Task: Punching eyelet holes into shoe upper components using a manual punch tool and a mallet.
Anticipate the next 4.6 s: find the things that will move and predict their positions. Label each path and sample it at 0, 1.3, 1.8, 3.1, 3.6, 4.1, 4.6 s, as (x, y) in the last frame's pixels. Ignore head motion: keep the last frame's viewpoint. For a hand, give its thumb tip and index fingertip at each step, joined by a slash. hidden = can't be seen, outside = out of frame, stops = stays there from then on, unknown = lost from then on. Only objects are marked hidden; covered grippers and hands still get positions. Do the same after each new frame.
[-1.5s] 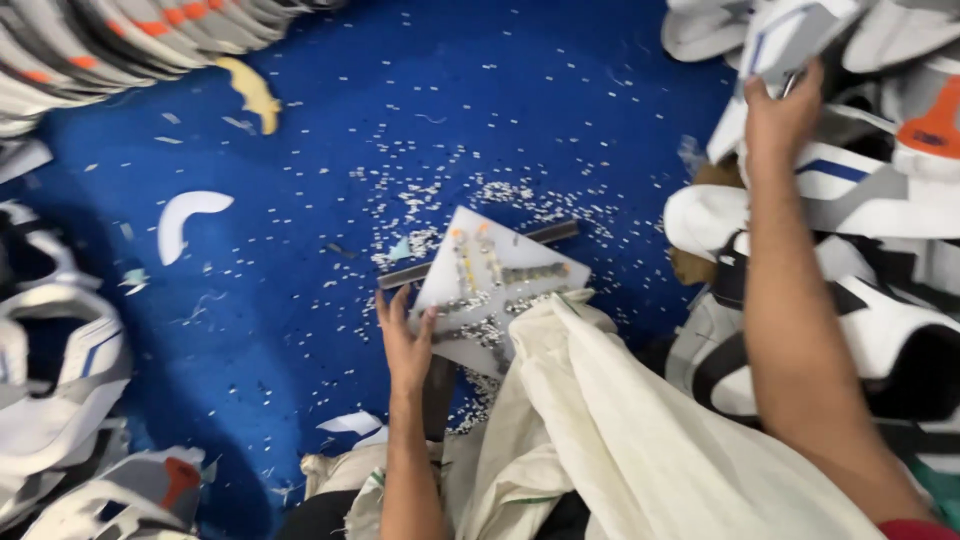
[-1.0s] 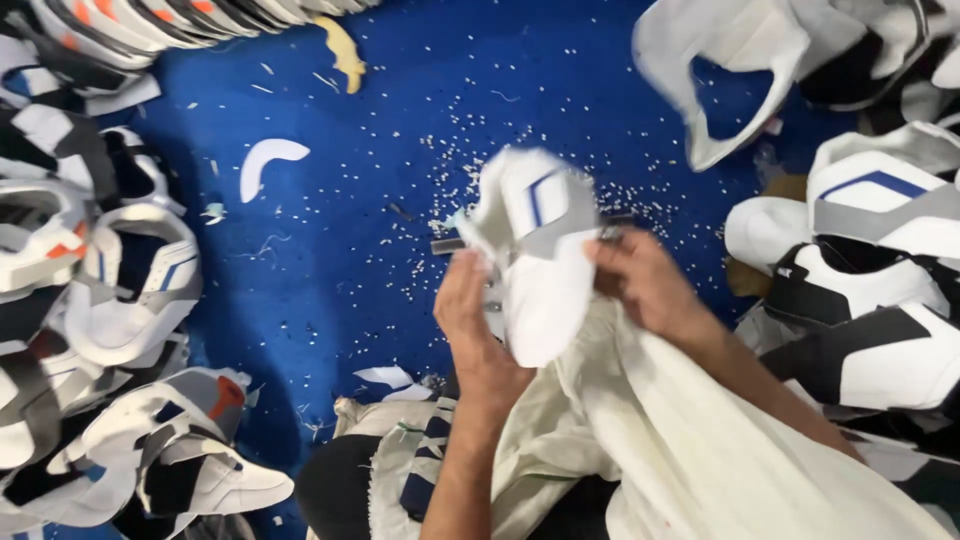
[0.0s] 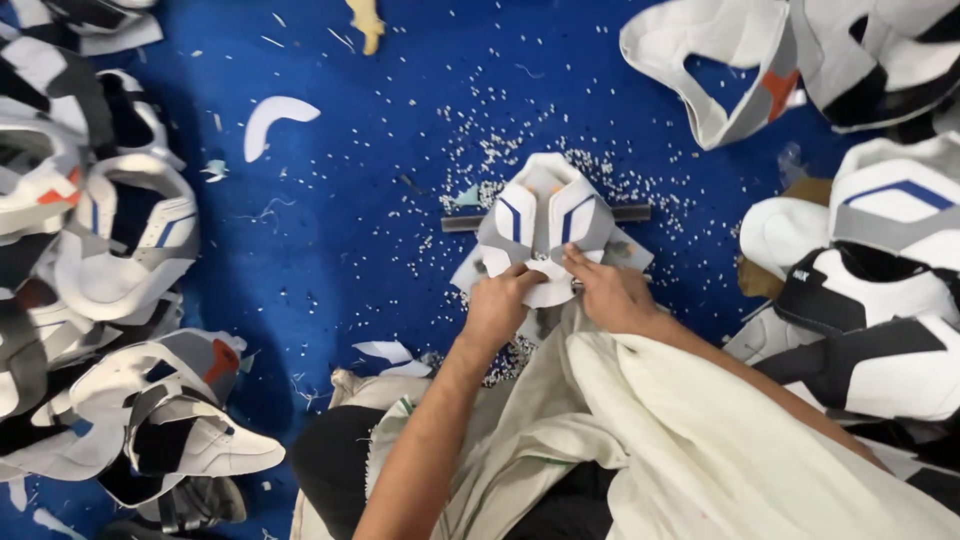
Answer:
flat metal bar mallet with wrapped handle: hidden (470, 380) (532, 302) (528, 289) (500, 348) (439, 452) (472, 304)
small metal hole punch: hidden (555, 240) hidden hidden (551, 239) (560, 200) (568, 181)
left hand: (518, 297)/(541, 278) (484, 429)/(452, 397) (531, 354)/(502, 340) (513, 346)/(501, 352) (527, 361)/(501, 333) (530, 370)/(495, 349) (525, 360)/(495, 340)
right hand: (589, 291)/(563, 265) (553, 247)/(544, 245) (550, 259)/(534, 239) (558, 240)/(542, 230) (549, 231)/(536, 223) (555, 207)/(549, 208) (562, 177)/(557, 180)

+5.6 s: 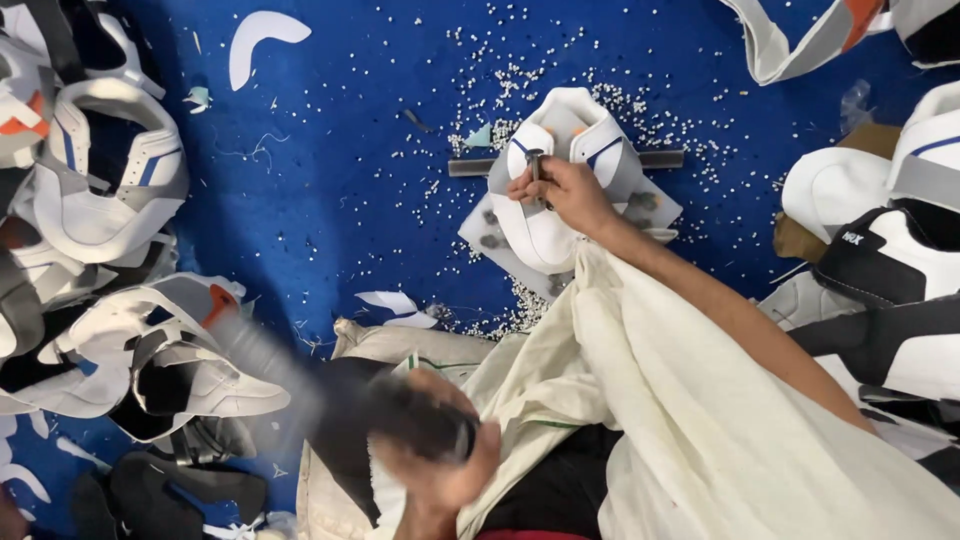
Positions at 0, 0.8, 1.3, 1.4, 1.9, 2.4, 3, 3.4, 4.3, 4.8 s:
white and grey shoe upper with blue stripes: (562, 177) (562, 177) (562, 177) (562, 177) (562, 177) (562, 177) (562, 177) (562, 177) (27, 161) (54, 450)
flat metal bar mallet with wrapped handle: (353, 402) (414, 463) (405, 399) (454, 394) (456, 374) (431, 424) (387, 468) (470, 305) (486, 320) (486, 320)
small metal hole punch: (537, 172) (540, 167) (547, 156) (540, 183) (549, 158) (547, 136) (544, 128) (649, 88) (608, 123) (505, 331)
left hand: (497, 410)/(433, 377) (514, 368)/(474, 344) (516, 346)/(476, 332) (514, 335)/(485, 330) (522, 317)/(483, 305) (523, 334)/(475, 308) (507, 390)/(450, 364) (484, 361)/(444, 344) (309, 240)/(294, 210) (635, 468)/(367, 311)
right hand: (531, 186)/(521, 187) (536, 181)/(528, 182) (534, 163)/(529, 166) (536, 180)/(528, 176) (542, 162)/(533, 165) (540, 144)/(534, 146) (539, 133)/(534, 138) (638, 85)/(635, 86) (587, 156)/(567, 145) (486, 355)/(458, 344)

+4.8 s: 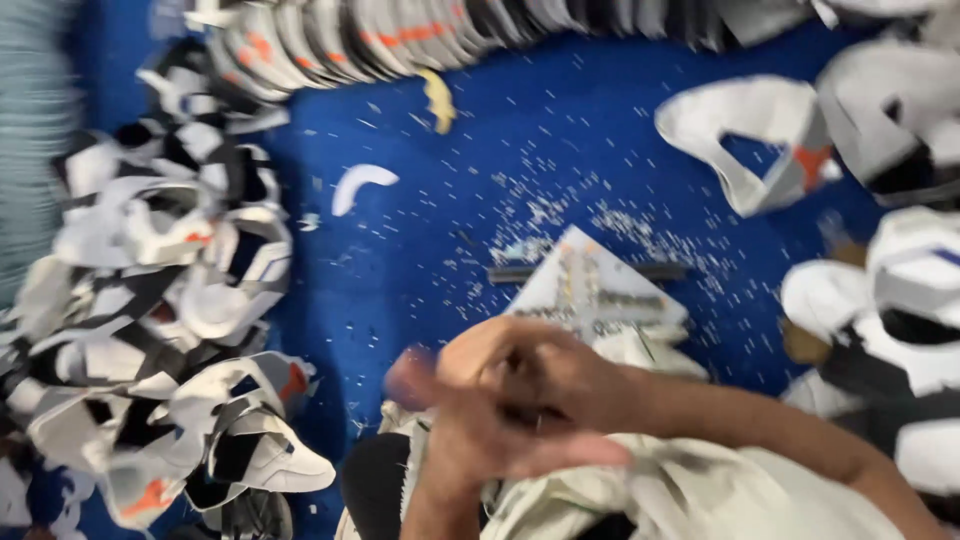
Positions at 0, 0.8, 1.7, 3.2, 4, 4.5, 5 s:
white and grey shoe upper with blue stripes: (746, 138) (746, 138) (741, 110) (577, 245) (576, 257) stops
flat metal bar mallet with wrapped handle: (510, 383) (510, 383) (510, 383) (510, 383) (505, 380) (478, 346) (503, 337)
small metal hole punch: (514, 368) (666, 254) hidden hidden (585, 264) (586, 281) (597, 259)
left hand: (606, 462)/(414, 325) (547, 305)/(503, 255) (551, 303)/(521, 269) (548, 314)/(571, 296) (507, 434)/(479, 380) (521, 432)/(469, 361) (532, 387)/(511, 374)
right hand: (499, 386)/(478, 377) (642, 266)/(661, 245) (761, 198)/(739, 167) (633, 304)/(595, 282) (579, 275)/(577, 275) (583, 287)/(570, 272) (586, 262)/(580, 268)

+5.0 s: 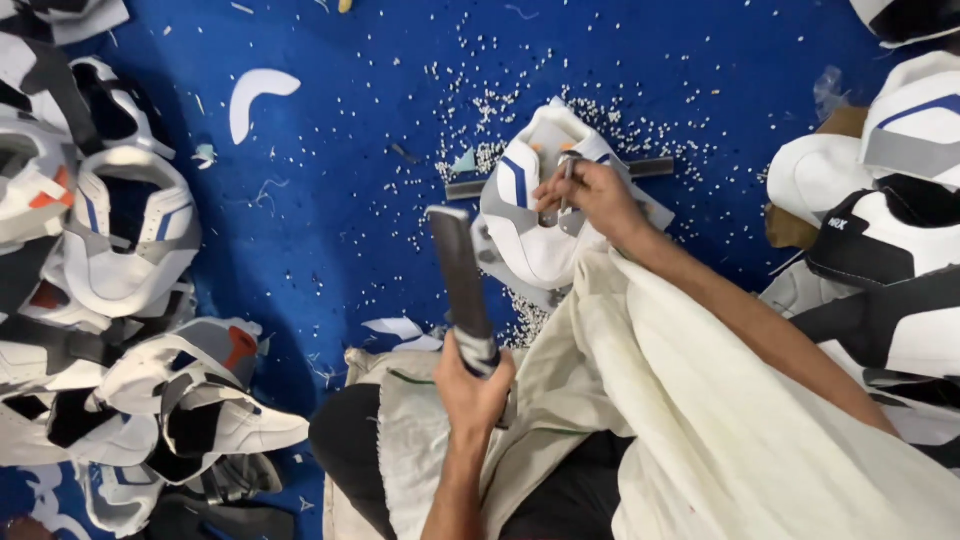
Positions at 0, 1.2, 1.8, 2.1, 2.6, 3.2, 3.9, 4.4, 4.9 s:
flat metal bar mallet with wrapped handle: (466, 297) (510, 269) (513, 260) (412, 444) (482, 291) (500, 270) (448, 464) (389, 480) (447, 304)
small metal hole punch: (567, 180) (572, 186) (568, 169) (567, 136) (572, 131) (596, 120) (525, 205) (525, 169) (522, 157)
left hand: (505, 345)/(479, 331) (532, 327)/(501, 312) (534, 319)/(505, 308) (526, 361)/(487, 341) (526, 352)/(494, 333) (529, 326)/(497, 312) (512, 362)/(475, 352) (510, 372)/(470, 353) (510, 356)/(471, 340)
right hand: (555, 184)/(548, 192) (560, 187)/(550, 185) (560, 174)/(548, 166) (557, 152)/(548, 153) (570, 123)/(563, 128) (585, 121)/(575, 121) (528, 209)/(505, 202) (520, 182)/(510, 183) (514, 162)/(508, 165)

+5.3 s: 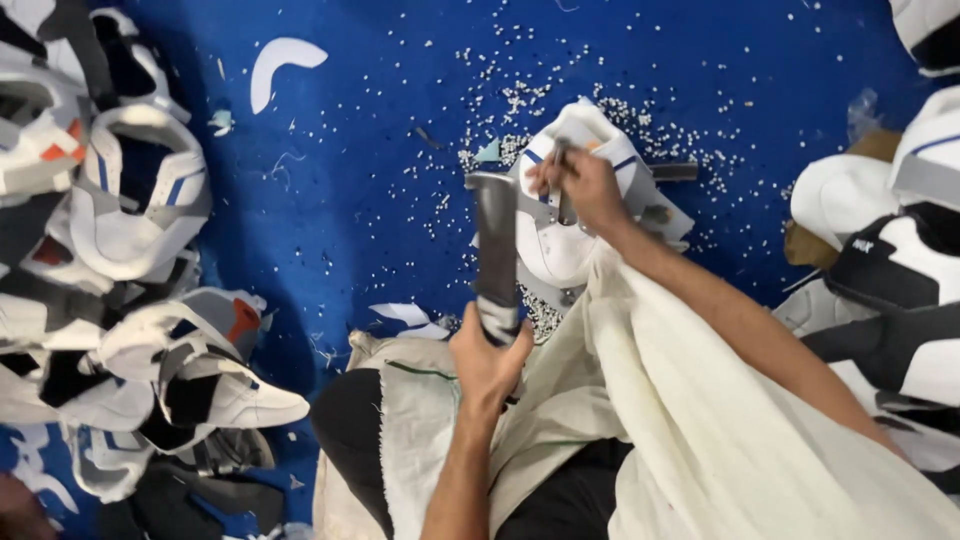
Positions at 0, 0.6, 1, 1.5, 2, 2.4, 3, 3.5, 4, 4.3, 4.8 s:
white and grey shoe upper with blue stripes: (573, 195) (573, 195) (573, 195) (573, 195) (573, 195) (630, 118) hidden hidden hidden hidden hidden
black and white shoe upper: (927, 33) (927, 33) (927, 33) (927, 33) (927, 33) (927, 33) outside (526, 247) (579, 163) (565, 176) (569, 169)
flat metal bar mallet with wrapped handle: (497, 262) (478, 275) (511, 270) (506, 276) (475, 345) (476, 339) (477, 329) hidden hidden hidden (487, 322)
small metal hole punch: (558, 168) (557, 146) (553, 160) (539, 177) (666, 148) (652, 162) (627, 187) (602, 213) (597, 192) (594, 180) (590, 162)
left hand: (529, 326)/(498, 317) (525, 335)/(491, 321) (532, 321)/(503, 309) (521, 314)/(493, 305) (481, 383)/(441, 365) (562, 155)/(525, 127) (445, 292)/(437, 277) (475, 224)/(477, 229) (521, 206)/(541, 177) (525, 262)/(554, 230) (497, 349)/(474, 302)
right hand: (547, 179)/(539, 176) (552, 147)/(544, 151) (550, 164)/(541, 162) (537, 174)/(532, 161) (648, 158)/(637, 144) (678, 133)/(662, 131) (945, 22)/(946, 15) (570, 226)/(575, 205) (610, 167)/(594, 127) (605, 255)/(576, 226) (580, 177)/(573, 176)

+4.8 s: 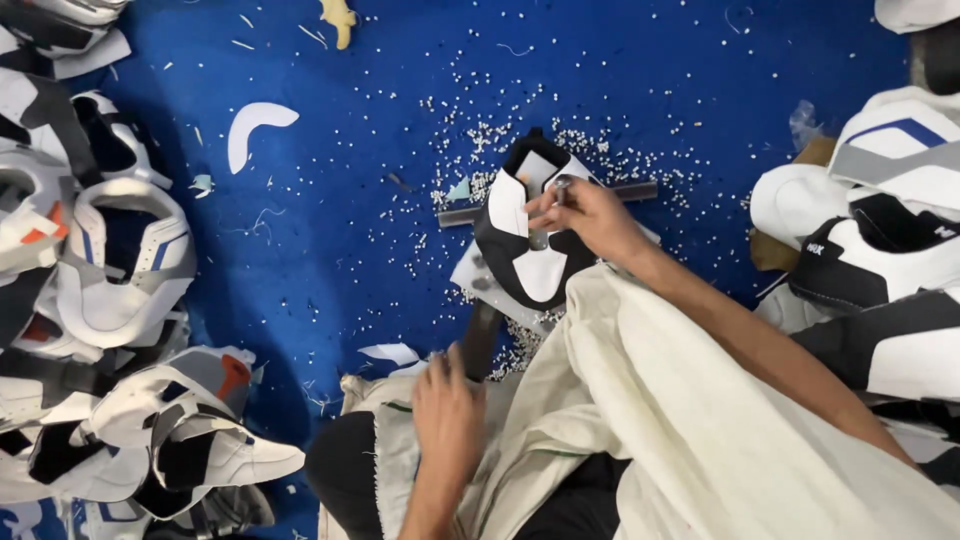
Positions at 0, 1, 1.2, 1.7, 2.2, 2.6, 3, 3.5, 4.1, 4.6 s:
flat metal bar mallet with wrapped handle: (475, 357) (483, 341) (508, 295) (426, 478) (438, 337) (508, 285) (496, 330) (467, 428) (440, 444) (463, 320)
small metal hole punch: (561, 192) (544, 239) (564, 188) (545, 210) (546, 186) (541, 206) (539, 204) (540, 193) (549, 181) (516, 195)
left hand: (489, 383)/(461, 338) (529, 354)/(489, 325) (524, 359)/(496, 339) (515, 414)/(470, 392) (525, 376)/(482, 358) (526, 338)/(498, 326) (524, 343)/(491, 329) (510, 348)/(478, 342) (514, 339)/(472, 323) (501, 374)/(469, 369)
right hand: (553, 207)/(547, 206) (541, 238)/(527, 221) (549, 204)/(540, 200) (545, 211)/(536, 215) (547, 185)/(539, 189) (549, 211)/(528, 199) (539, 200)/(528, 199) (542, 191)/(524, 185) (543, 174)/(528, 168) (516, 197)/(508, 202)

